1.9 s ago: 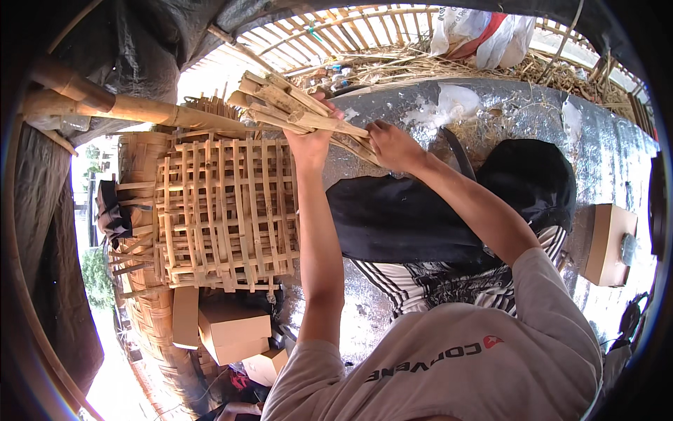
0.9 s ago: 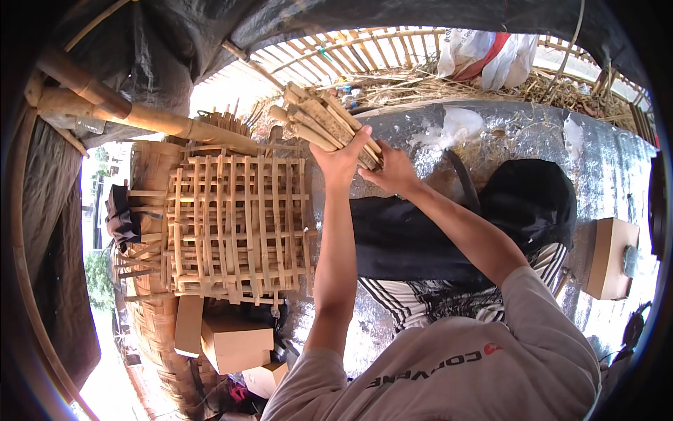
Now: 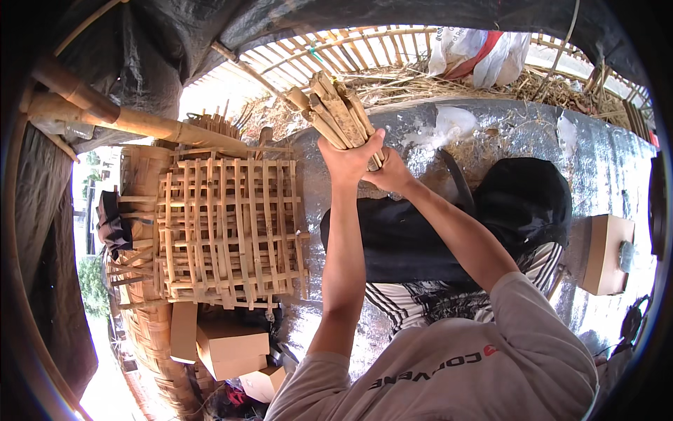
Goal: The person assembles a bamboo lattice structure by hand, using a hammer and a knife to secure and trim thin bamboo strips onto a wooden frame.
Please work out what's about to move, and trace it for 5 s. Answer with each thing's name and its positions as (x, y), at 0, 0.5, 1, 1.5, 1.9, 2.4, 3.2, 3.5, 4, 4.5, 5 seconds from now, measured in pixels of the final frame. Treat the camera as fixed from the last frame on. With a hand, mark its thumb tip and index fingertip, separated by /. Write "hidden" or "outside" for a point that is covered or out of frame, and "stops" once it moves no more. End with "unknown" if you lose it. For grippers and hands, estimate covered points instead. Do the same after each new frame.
bundle of bamboo strips: (342, 124) (314, 136) (311, 142) (305, 150) (311, 149) (311, 153) (322, 141) (316, 146) (309, 152) (300, 160) (335, 137)
thin bamboo strip: hidden hidden hidden (435, 78) (483, 95) (505, 142) (506, 152) (505, 152) (492, 157) stops
thin bamboo strip: hidden hidden (350, 117) (413, 107) (461, 94) (503, 133) (512, 149) (510, 150) (510, 151) (518, 145) (442, 87)
left hand: (379, 133)/(361, 125) (347, 131)/(332, 126) (331, 130)/(314, 123) (310, 133)/(299, 131) (321, 133)/(309, 130) (317, 136)/(301, 131) (330, 122)/(315, 119) (324, 125)/(309, 122) (309, 133)/(296, 128) (303, 140)/(281, 139) (351, 113)/(338, 113)
right hand: (361, 173)/(358, 155) (354, 165)/(363, 135) (356, 154)/(358, 150) (417, 85)/(414, 88) (475, 80)/(475, 78) (522, 131)/(523, 130) (501, 150)/(505, 145) (495, 168)/(501, 148) (500, 153)/(502, 143) (510, 145)/(503, 132) (444, 103)/(451, 99)

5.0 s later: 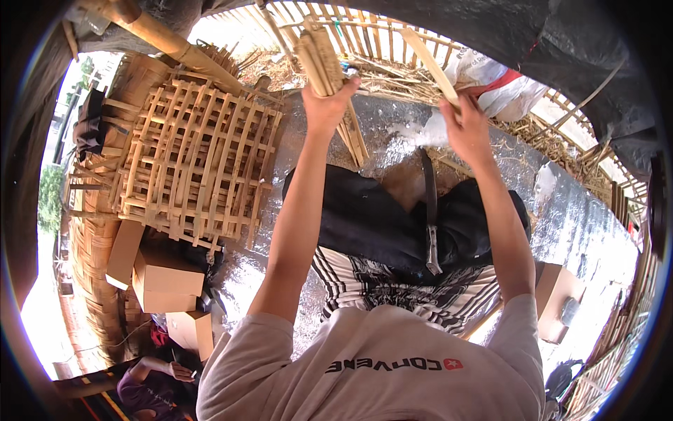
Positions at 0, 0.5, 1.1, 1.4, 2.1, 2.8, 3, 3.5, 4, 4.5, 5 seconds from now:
bundle of bamboo strips: (332, 97) (315, 95) (333, 97) (326, 91) (329, 94) (323, 109) (327, 110) (334, 97) (347, 100) (314, 95) (329, 99)
thin bamboo strip: (447, 89) (376, 83) (357, 95) hidden hidden hidden hidden hidden hidden hidden hidden
thin bamboo strip: hidden hidden hidden (373, 97) (393, 89) (364, 54) (365, 50) (396, 95) (393, 107) (473, 112) (493, 175)
thin bamboo strip: hidden hidden hidden hidden hidden hidden (324, 107) (336, 112) (374, 99) (462, 104) (493, 161)
left hand: (355, 81)/(343, 76) (350, 82)/(337, 73) (367, 93)/(354, 81) (359, 72)/(345, 71) (363, 73)/(352, 70) (370, 90)/(357, 65) (364, 97)/(364, 71) (357, 78)/(348, 64) (376, 95)/(377, 75) (323, 75)/(314, 67) (320, 75)/(312, 73)
right hand: (443, 102)/(451, 103) (367, 93)/(375, 93) (366, 111)/(362, 103) (370, 104)/(376, 98) (384, 89)/(386, 90) (324, 62)/(345, 52) (328, 68)/(348, 58) (358, 58)/(366, 61) (391, 58)/(382, 77) (520, 39)/(507, 70) (439, 144)/(445, 132)

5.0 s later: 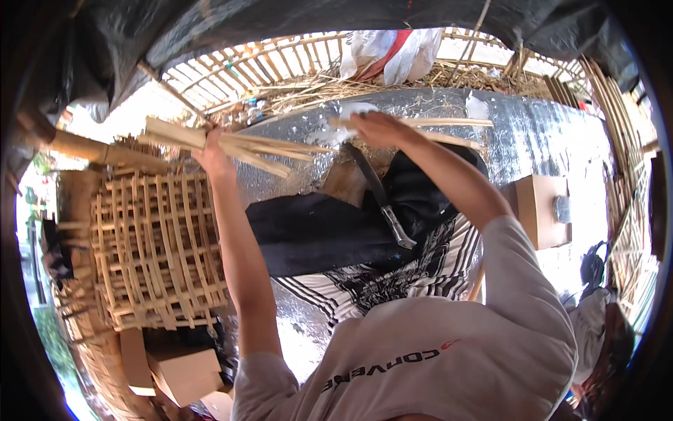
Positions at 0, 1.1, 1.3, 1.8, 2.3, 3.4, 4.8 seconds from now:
bundle of bamboo strips: (233, 144) (299, 122) (351, 127) (501, 168) (498, 197) (504, 192) (504, 192)
long-bladed knife: (381, 196) (381, 196) (381, 196) (381, 196) (381, 196) (381, 196) (377, 216)
thin bamboo strip: (421, 134) hidden hidden hidden hidden (412, 133) (206, 284)
thin bamboo strip: (412, 122) (456, 138) (456, 138) (456, 138) (438, 137) (452, 148) (233, 292)
left hand: (221, 126)/(214, 127) (230, 94)/(237, 90) (304, 71)/(305, 77) (402, 110)/(396, 111) (390, 156)/(392, 141) (395, 168)/(405, 185) (208, 295)/(229, 279)
right hand: (357, 133)/(358, 120) (353, 150)/(353, 118) (399, 174)/(394, 146) (500, 199)/(504, 192) (498, 216)/(514, 208) (418, 161)/(410, 159) (376, 235)/(383, 219)

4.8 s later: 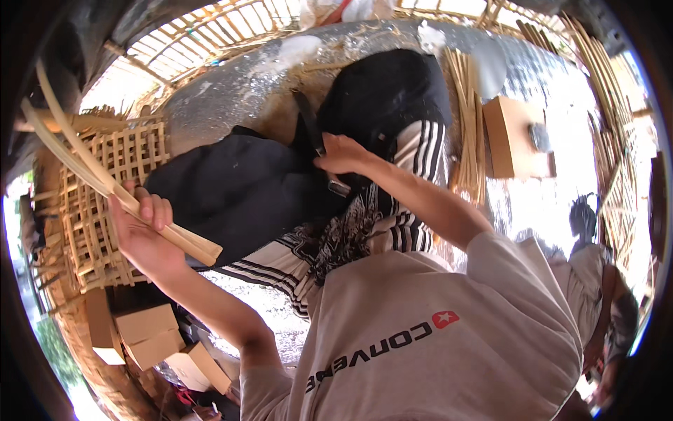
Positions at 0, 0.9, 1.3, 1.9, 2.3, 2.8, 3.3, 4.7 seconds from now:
long-bladed knife: (318, 142) (441, 73) (443, 116) (279, 85) (278, 101) (287, 89) (277, 93) (277, 93)
thin bamboo strip: (105, 189) (123, 105) (197, 59) (195, 71) (239, 74) (236, 64) (288, 85) (276, 63)
thin bamboo strip: (114, 184) (134, 93) (208, 46) (204, 62) (246, 67) (246, 57) (296, 82) (496, 74)
left hand: (107, 202)/(126, 185) (134, 112)/(153, 106) (208, 65)/(212, 73) (203, 84)/(205, 100) (242, 89)/(242, 102) (254, 83)/(246, 94) (294, 91)/(294, 105) (265, 79)/(265, 86)
right hand: (316, 162)/(325, 147) (450, 123)/(467, 96) (448, 147)/(463, 138) (314, 97)/(325, 91) (324, 106)/(324, 101) (317, 106)/(319, 96) (317, 112)/(321, 100) (527, 51)/(516, 45)

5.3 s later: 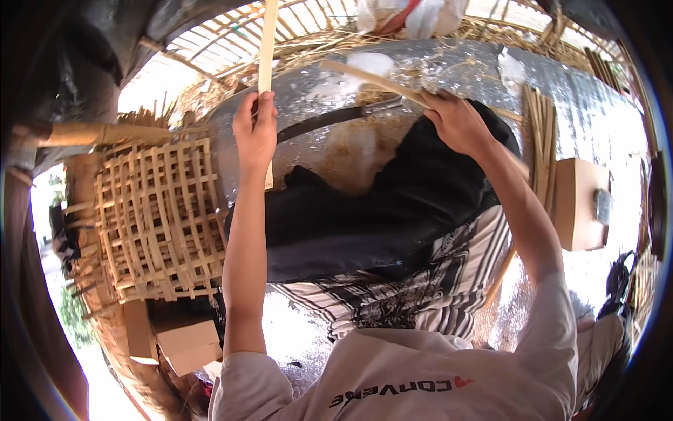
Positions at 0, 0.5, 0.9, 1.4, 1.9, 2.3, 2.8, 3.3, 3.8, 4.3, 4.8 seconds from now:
bundle of bamboo strips: (542, 158) (542, 158) (542, 158) (542, 158) (548, 170) (550, 183) stops
thin bamboo strip: (265, 89) (154, 169) (260, 111) (405, 106) (386, 119) (386, 123) (374, 98) (355, 76) (376, 108) (377, 128) (405, 80)
thin bamboo strip: (426, 102) (241, 171) (236, 166) stops
thin bamboo strip: hidden hidden hidden hidden hidden (539, 175) (511, 128) (433, 117) (410, 145) (385, 151) (349, 78)
left hand: (269, 93)/(276, 101) (163, 179)/(174, 174) (252, 150)/(254, 150) (370, 129)/(366, 123) (368, 138)/(364, 128) (373, 137)/(368, 128) (356, 110)/(349, 111) (334, 96)/(329, 88) (390, 124)/(355, 110) (395, 143)/(387, 128) (341, 104)/(338, 93)
right hand: (431, 112)/(423, 94) (247, 183)/(231, 175) (426, 129)/(431, 111) (532, 201)/(539, 200) (544, 191)/(550, 191) (533, 185)/(530, 189) (492, 161)/(489, 149) (415, 185)/(411, 169) (367, 198)/(365, 193) (464, 179)/(475, 167) (472, 157)/(473, 154)

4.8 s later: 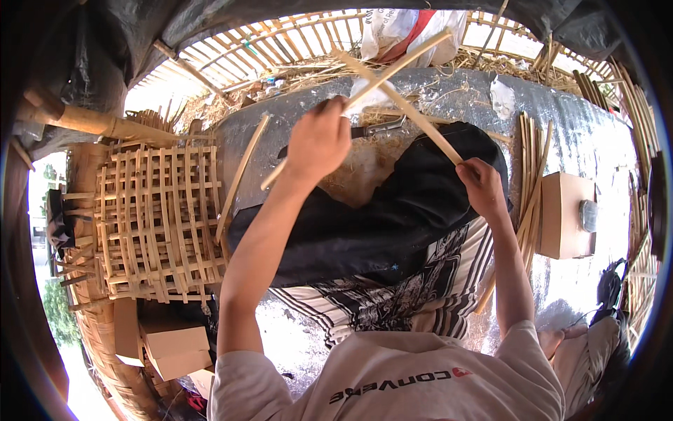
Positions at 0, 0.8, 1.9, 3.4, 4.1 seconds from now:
thin bamboo strip: (402, 103) (417, 143) (377, 88) (371, 94) (373, 98)
thin bamboo strip: (355, 98) (417, 115) (324, 88) (318, 149) (319, 147)
left hand: (347, 120)/(345, 110) (389, 171)/(382, 155) (359, 65)/(344, 78) (373, 133)/(370, 130) (375, 133)/(375, 129)
right hand: (459, 171)/(461, 170) (468, 114)/(468, 108) (371, 143)/(368, 144) (381, 140)/(382, 148) (383, 139)/(379, 144)

